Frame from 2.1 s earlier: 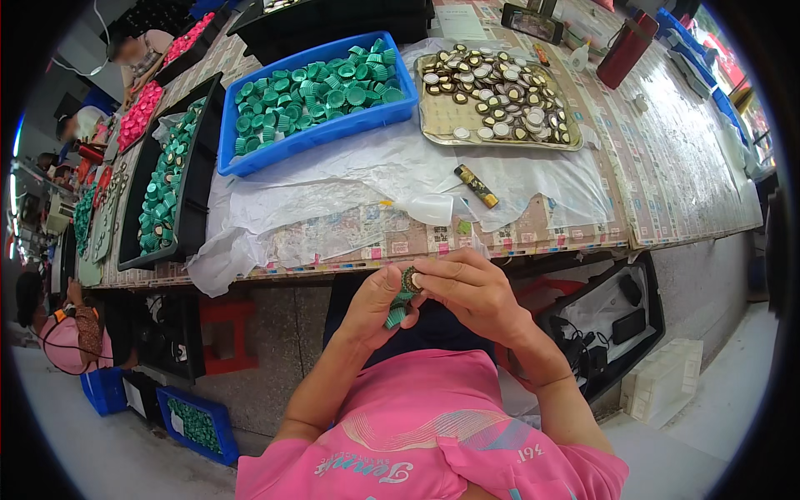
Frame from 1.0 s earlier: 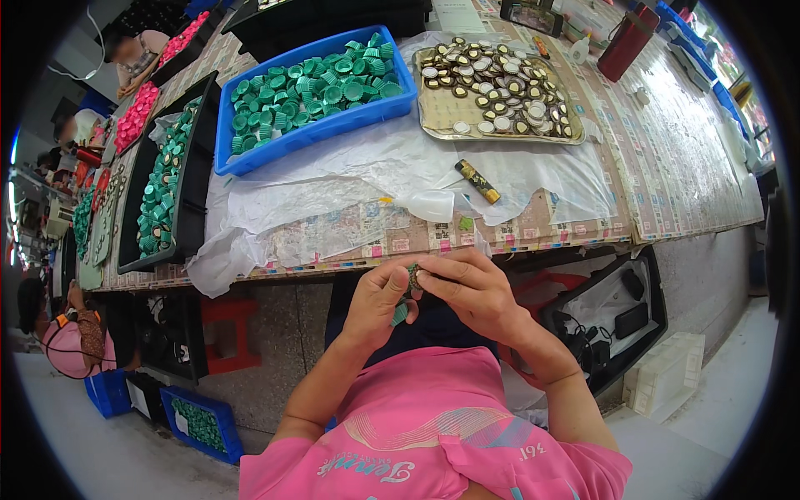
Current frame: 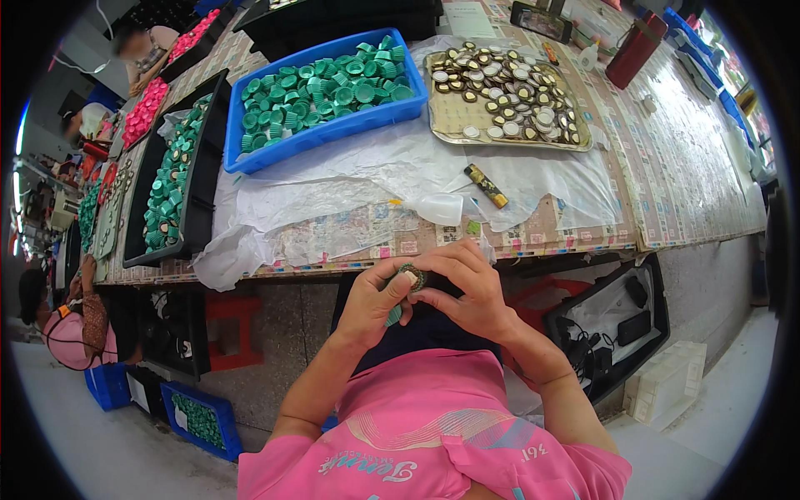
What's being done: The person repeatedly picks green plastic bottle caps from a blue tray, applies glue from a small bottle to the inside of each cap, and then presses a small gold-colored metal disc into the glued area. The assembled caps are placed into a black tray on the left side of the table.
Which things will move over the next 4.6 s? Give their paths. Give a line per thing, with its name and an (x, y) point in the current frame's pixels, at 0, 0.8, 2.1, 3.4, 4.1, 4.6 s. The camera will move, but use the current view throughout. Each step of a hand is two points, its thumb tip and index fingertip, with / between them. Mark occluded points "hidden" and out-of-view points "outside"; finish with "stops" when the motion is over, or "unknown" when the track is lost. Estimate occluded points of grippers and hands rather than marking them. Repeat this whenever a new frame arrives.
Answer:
small translucent glue bottle: (436, 209) (436, 209) (468, 257) (468, 257) (439, 214) (439, 208)
green plastic cap: hidden hidden (383, 249) (385, 249) (370, 239) (387, 241)
left hand: (411, 278)/(420, 266) (143, 198)/(147, 197) (359, 246)/(393, 229) (389, 267)/(383, 233) (363, 259)/(358, 222) (373, 257)/(377, 223)
right hand: (423, 293)/(420, 263) (437, 272)/(436, 262) (444, 275)/(470, 241) (448, 271)/(474, 243) (447, 220)/(453, 199) (465, 101)/(472, 94)

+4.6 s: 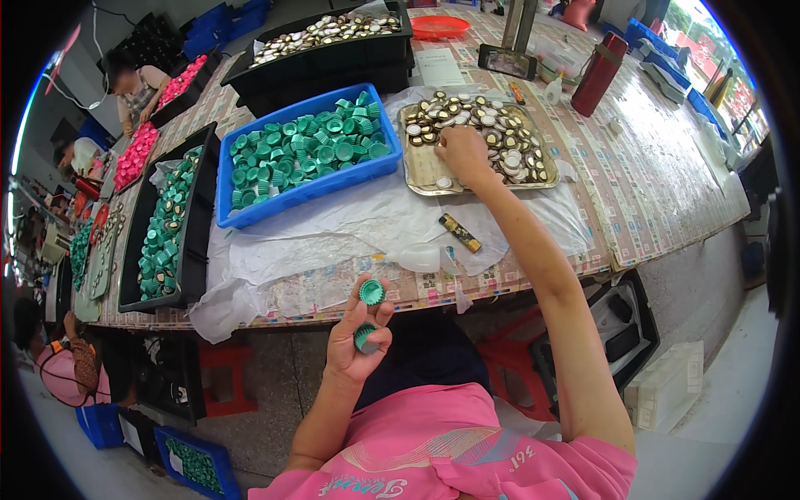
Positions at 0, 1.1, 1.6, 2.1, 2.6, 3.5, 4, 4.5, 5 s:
small translucent glue bottle: (416, 259) (416, 259) (416, 259) (416, 259) (416, 259) (416, 259) (416, 259) (416, 263) (444, 298)
green plastic cap: (371, 291) (383, 309) (390, 313) (381, 313) (379, 313) hidden hidden hidden hidden
green plastic cap: (366, 339) (372, 347) (377, 350) (379, 352) (371, 352) (158, 277) (229, 263) (346, 290) (369, 301)
green plastic cap: hidden hidden hidden hidden hidden hidden hidden (341, 314) (361, 330)
left hand: (359, 306)/(361, 275) (365, 313)/(385, 289) (379, 318)/(394, 294) (386, 313)/(396, 297) (377, 313)/(388, 300) (136, 238)/(142, 231) (217, 271)/(209, 242) (327, 282)/(350, 274) (341, 289)/(366, 284)
right hand: (438, 151)/(444, 143) (396, 323)/(391, 301) (404, 326)/(400, 308) (404, 326)/(397, 309) (408, 327)/(401, 315) (411, 333)/(408, 323) (438, 265)/(436, 251) (417, 272)/(424, 247) (429, 314)/(444, 286)

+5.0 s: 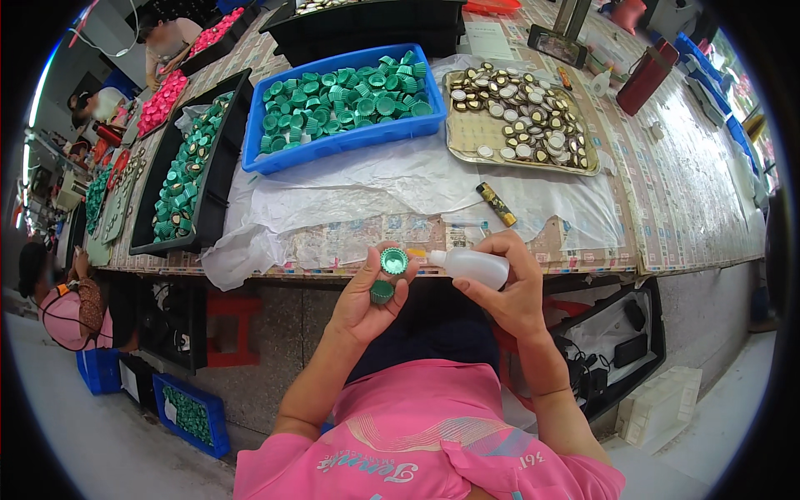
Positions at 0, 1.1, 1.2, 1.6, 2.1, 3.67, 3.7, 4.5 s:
small translucent glue bottle: (475, 267) (471, 287) (471, 287) (471, 286) (474, 283) (451, 231) stops
green plastic cap: (394, 261) (408, 270) (407, 269) (412, 272) (404, 265) (380, 251) (380, 251) (410, 272)
green plastic cap: (381, 291) (391, 301) (389, 300) (395, 302) (392, 301) (372, 295) (371, 296) (397, 302)
left hand: (366, 246)/(393, 244) (385, 259)/(420, 251) (384, 259)/(420, 251) (389, 264)/(423, 256) (402, 274)/(404, 246) (385, 271)/(374, 237) (383, 270)/(372, 237) (390, 270)/(415, 252)
right hand: (457, 282)/(476, 255) (453, 301)/(473, 270) unknown

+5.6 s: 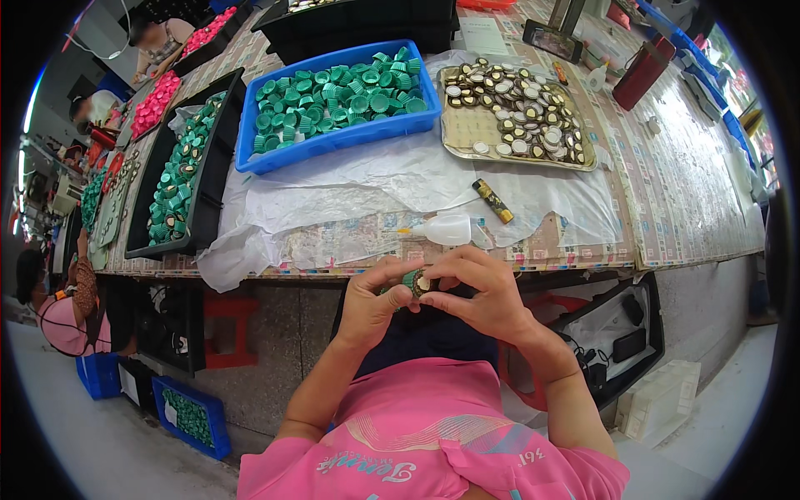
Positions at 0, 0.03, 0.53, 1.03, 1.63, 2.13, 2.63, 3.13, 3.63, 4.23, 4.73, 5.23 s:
small translucent glue bottle: (446, 230) (446, 230) (446, 230) (446, 230) (446, 230) (446, 229) (452, 237) (473, 203) (470, 191) (471, 191) (471, 179) (429, 200)
green plastic cap: (415, 282) (415, 283) (407, 276) (374, 262) (260, 231) hidden hidden hidden hidden hidden hidden hidden
gold metal disc: (422, 284) (423, 284) (407, 275) hidden hidden hidden hidden hidden hidden hidden hidden hidden
green plastic cap: hidden hidden (392, 304) (366, 291) (261, 259) (235, 200) (357, 218) (393, 213) (409, 214) (410, 218) (386, 201) (371, 197)
left hand: (407, 291)/(419, 264) (407, 291)/(419, 264) (399, 270)/(418, 260) (366, 254)/(383, 249) (255, 227)/(258, 215) (230, 182)/(221, 167) (333, 205)/(368, 201) (370, 209)/(389, 195) (397, 223)/(408, 200) (399, 227)/(402, 204) (392, 221)/(382, 186) (374, 217)/(363, 184)
right hand: (431, 298)/(430, 273) (430, 299)/(429, 273) (427, 296)/(422, 273) (430, 294)/(428, 282) (434, 289)/(432, 279) (441, 223)/(443, 206) (445, 252)/(454, 225) (449, 235)/(478, 208) (448, 239)/(475, 206) (450, 241)/(472, 212) (453, 228)/(480, 208) (429, 242)/(436, 221)

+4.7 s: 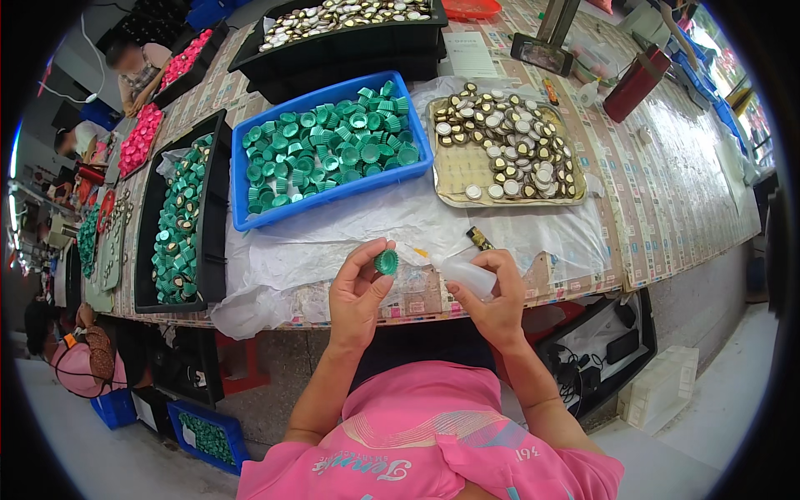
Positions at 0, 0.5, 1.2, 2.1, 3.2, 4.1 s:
small translucent glue bottle: (466, 275) (422, 280) stops
green plastic cap: (386, 261) (373, 261) (389, 267) (416, 282) (406, 284) (168, 235)
gold metal disc: (474, 192) (474, 192) hidden (425, 281) (405, 285) hidden
left hand: (393, 280)/(381, 247) (377, 281)/(363, 248) (388, 283)/(382, 252) (400, 282)/(419, 262) (403, 285)/(411, 270) (186, 224)/(164, 214)
right hand: (450, 285)/(474, 264) (428, 289)/(434, 269) (474, 183)/(475, 178) (424, 299)/(431, 272) (430, 305)/(431, 283) (429, 309)/(429, 300)

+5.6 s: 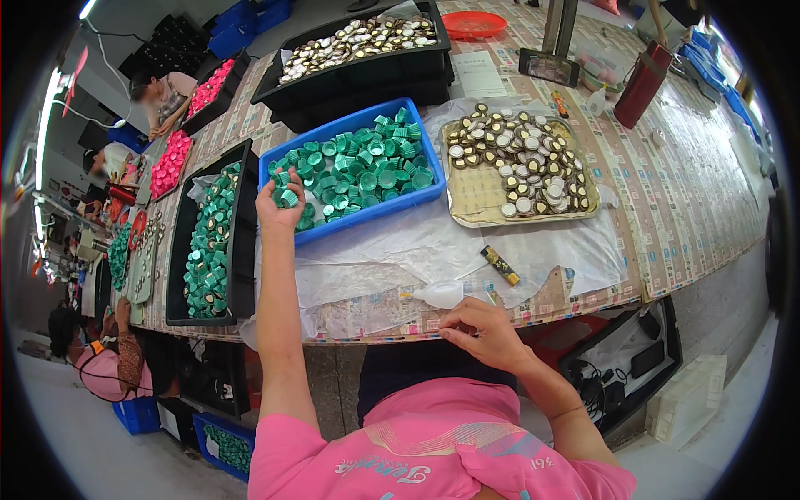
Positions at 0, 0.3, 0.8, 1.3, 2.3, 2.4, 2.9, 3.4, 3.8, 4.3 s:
small translucent glue bottle: (441, 295) (441, 295) (441, 295) (441, 295) (441, 295) (441, 295) (445, 300) (472, 318) stops
handful of green plastic caps: (285, 190) (288, 195) (297, 186) (345, 241) (423, 333) (419, 329) (396, 328) (404, 329) (413, 329) (410, 317)
left hand: (271, 178)/(281, 167) (270, 191)/(280, 171) (286, 175)/(290, 163) (315, 222)/(346, 212) (406, 304)/(440, 305) (400, 310)/(432, 304) (381, 321)/(400, 298) (388, 320)/(412, 301) (399, 320)/(420, 304) (419, 328)/(413, 302)
right hand: (446, 334)/(445, 326) (443, 333)/(442, 325) (440, 335)/(439, 326) (444, 324)/(441, 314) (438, 335)/(428, 307) (445, 323)/(439, 293) (444, 311)/(449, 287) (458, 332)/(473, 304) stops

